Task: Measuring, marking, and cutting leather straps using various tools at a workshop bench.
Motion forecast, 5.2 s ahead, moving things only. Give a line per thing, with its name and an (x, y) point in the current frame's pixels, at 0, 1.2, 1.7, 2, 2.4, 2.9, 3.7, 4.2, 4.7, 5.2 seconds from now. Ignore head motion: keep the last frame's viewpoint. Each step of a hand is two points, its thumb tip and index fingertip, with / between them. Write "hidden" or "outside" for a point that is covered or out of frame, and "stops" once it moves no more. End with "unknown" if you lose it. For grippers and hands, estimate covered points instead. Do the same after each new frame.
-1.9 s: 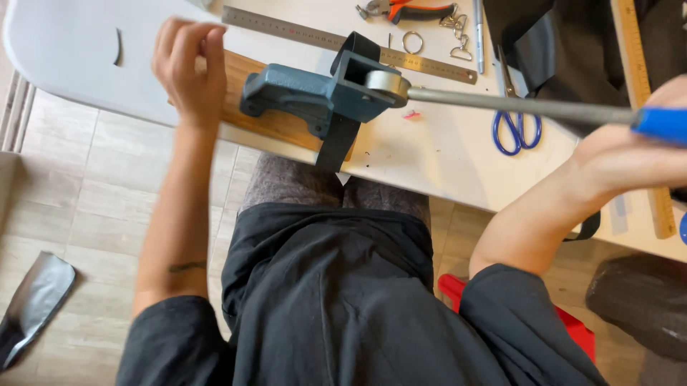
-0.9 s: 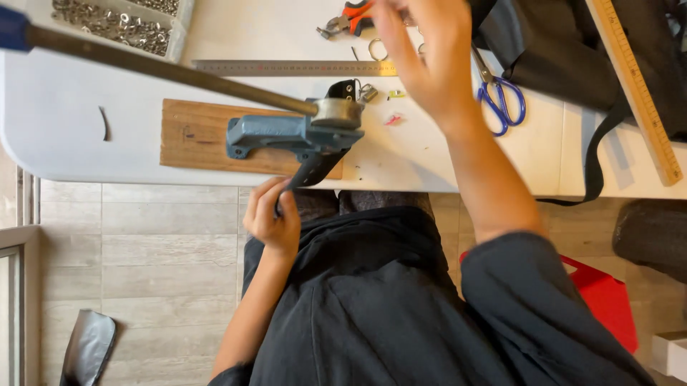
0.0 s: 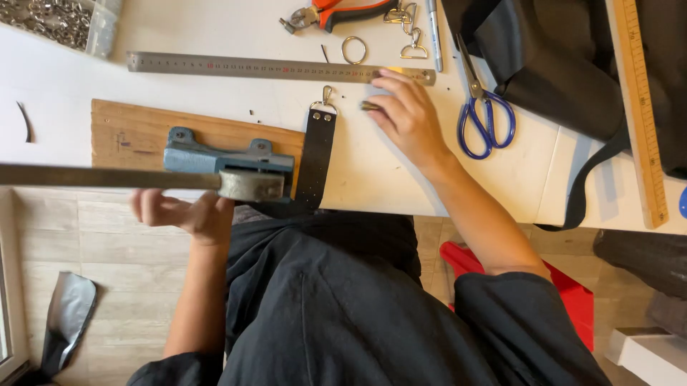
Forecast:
black perforated leather strap: (312, 177) (354, 186) (373, 184) (386, 182) (403, 181) (383, 185) (395, 178) (421, 175) (368, 230) (332, 215)
metal ring: (353, 49) (353, 49) (353, 49) (372, 92) (404, 169) (397, 175) (393, 135) stops
small yellow-green clip: (370, 106) (429, 84) stops
left hand: (221, 178)/(223, 194) (244, 217)/(248, 218) (298, 212)/(317, 202) (307, 207)/(301, 199) (367, 182)/(356, 157) (379, 178)/(381, 163) (359, 167)/(361, 152) (315, 170)/(343, 143) (352, 215)/(360, 241) (330, 212)/(346, 228)
right hand: (363, 114)/(367, 101) (431, 157)/(426, 156) (375, 69)/(369, 61) (349, 56)/(354, 57) (414, 170)/(409, 176) (403, 182)/(403, 187) (404, 145)/(409, 147) (346, 201)/(353, 167) (357, 268)/(379, 253) (343, 279)/(358, 272)

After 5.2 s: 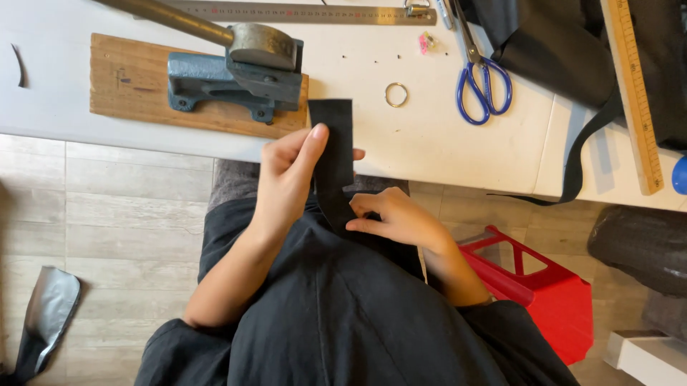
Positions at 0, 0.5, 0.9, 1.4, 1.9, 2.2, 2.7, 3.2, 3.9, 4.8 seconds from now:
black perforated leather strap: (332, 177) (379, 175) (381, 173) (361, 166) (344, 160) (347, 155) (353, 149) (399, 188) (331, 190) (318, 167)
left hand: (334, 132)/(350, 153) (388, 149)/(387, 197) (350, 214)/(364, 212) (274, 215)/(274, 204) (234, 195)/(238, 176) (246, 183)/(239, 162) (251, 166)/(246, 148) (293, 225)/(305, 208) (327, 210)/(331, 202) (313, 179)/(323, 182)
right hand: (344, 226)/(359, 221) (394, 151)/(403, 157) (432, 129)/(438, 148) (473, 128)/(467, 141) (479, 146)/(483, 143) (469, 141)/(477, 139) (483, 143)/(488, 141) (509, 153)/(515, 148) (388, 178)/(414, 164) (323, 176)/(332, 176)

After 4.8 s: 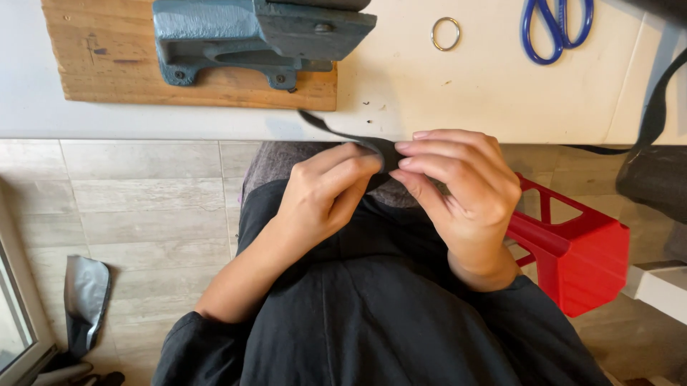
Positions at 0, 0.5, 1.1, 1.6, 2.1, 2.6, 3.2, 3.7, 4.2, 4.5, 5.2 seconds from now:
black perforated leather strap: (378, 152) (380, 145) (387, 140) (392, 134) (402, 117) (408, 92) (402, 101) (408, 102) (397, 103) (397, 109) (384, 112)
left hand: (370, 167)/(382, 168) (381, 159)/(380, 156) (378, 138)/(377, 147) (392, 131)/(383, 138) (405, 117)/(395, 122) (398, 108)/(389, 116) (399, 117)/(387, 125) (399, 111)/(385, 118) (388, 118)/(376, 126) (381, 123)/(386, 125) (380, 122)/(370, 123)
right hand: (390, 166)/(403, 164) (389, 156)/(400, 147) (401, 138)/(404, 138) (408, 124)/(404, 125) (419, 106)/(415, 107) (518, 197)/(564, 173) (545, 187)/(584, 177) (536, 84)/(554, 85) outside outside outside

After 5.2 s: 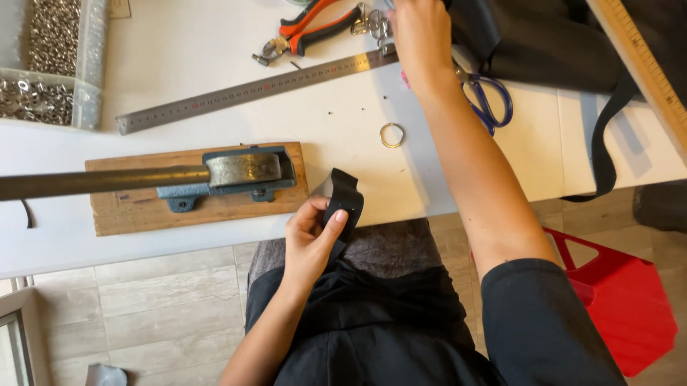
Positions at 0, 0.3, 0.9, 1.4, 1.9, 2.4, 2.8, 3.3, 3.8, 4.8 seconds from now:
black perforated leather strap: (346, 204) (345, 192) (358, 192) (355, 177) (351, 182) (354, 178) (352, 189) (379, 191) (402, 230) (412, 262)
silver pen with blue tip: outside outside (386, 25) (384, 25) (366, 33) (365, 53) (428, 80) (501, 225) (497, 273) (485, 290)
silver and blue pen cap: outside outside (380, 27) (377, 26) (364, 30) (352, 51) (359, 41) (359, 41) (359, 41) hidden
left hand: (343, 213)/(336, 213) (340, 203)/(338, 207) (367, 198)/(350, 210) (366, 185)/(351, 203) (355, 195)/(346, 211) (364, 194)/(366, 190) (353, 185)/(358, 187) (372, 211)/(372, 190) (378, 245)/(400, 222) (381, 271)/(399, 264)
right hand: (393, 9)/(400, 7) outside (389, 35)/(389, 26) (391, 38)/(386, 21) (378, 35)/(380, 27) (384, 65)/(378, 32) (416, 85)/(404, 70) (481, 218)/(437, 198) (462, 266)/(455, 253) (476, 306)/(465, 281)

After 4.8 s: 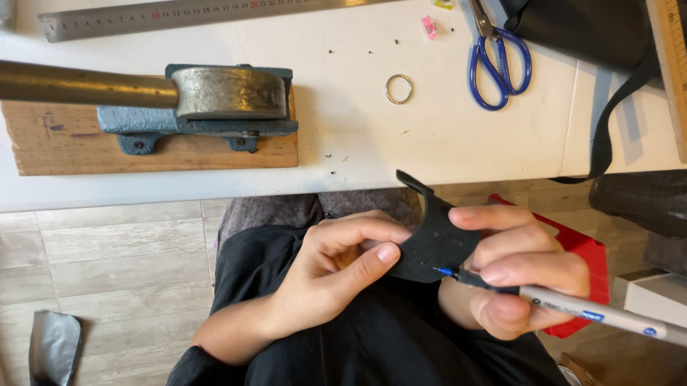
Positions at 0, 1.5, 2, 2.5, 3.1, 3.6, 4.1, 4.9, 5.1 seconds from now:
black perforated leather strap: (432, 244) (440, 249) (398, 260) (397, 266) (388, 249) (394, 241) (393, 239) (390, 213) (402, 189)
silver pen with blue tip: (564, 303) (531, 229) (537, 270) (561, 336) (494, 258) (489, 270) (487, 265) (459, 187) (491, 179)
left hand: (393, 252)/(413, 244) (406, 235)/(418, 239) (365, 265)/(365, 266) (363, 266)/(362, 275) (355, 270)/(365, 284) (366, 256)/(379, 263) (356, 256)/(369, 266) (388, 197)/(398, 208) (392, 219)/(392, 224)
right hand: (508, 303)/(490, 270) (564, 201)/(549, 197) (491, 275)/(526, 276) (546, 369)/(480, 331) (431, 266)/(487, 250) (438, 263)/(487, 266) (428, 267)/(473, 269) (405, 199)/(442, 159) (431, 162)/(487, 143)

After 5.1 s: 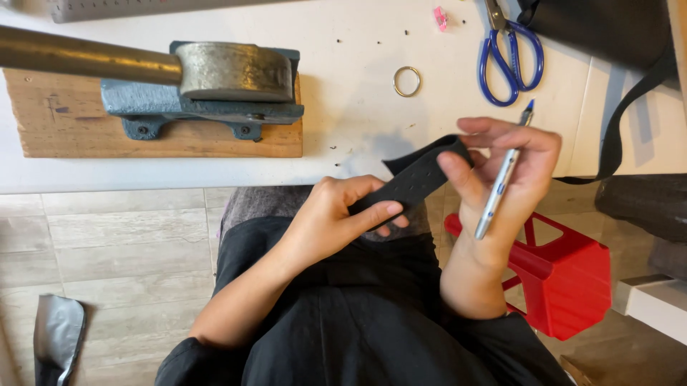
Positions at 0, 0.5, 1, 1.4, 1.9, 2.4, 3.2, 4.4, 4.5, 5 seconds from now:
black perforated leather strap: (413, 180) (423, 140) (464, 167) (431, 180) (419, 163) (380, 136) (357, 125) (351, 145) (353, 145) (371, 140)
silver pen with blue tip: (505, 172) (579, 115) (593, 136) (551, 152) (495, 252) (436, 205) (404, 187) (452, 74) (458, 113) (418, 115)
left hand: (402, 209)/(401, 215) (341, 178)/(344, 181) (368, 198)/(369, 193) (424, 220)/(425, 221) (411, 208)/(417, 200) (382, 192)/(390, 188) (356, 169)/(356, 173) (339, 171)/(341, 146) (341, 172)/(340, 139) (305, 171)/(291, 158)
right hand: (444, 153)/(502, 135) (534, 85)/(579, 78) (550, 111)/(591, 103) (502, 121)/(531, 103) (429, 206)/(464, 232) (403, 179)/(400, 179) (369, 162)/(371, 178) (419, 57)/(429, 49) (415, 73)/(434, 79) (382, 92)/(420, 92)

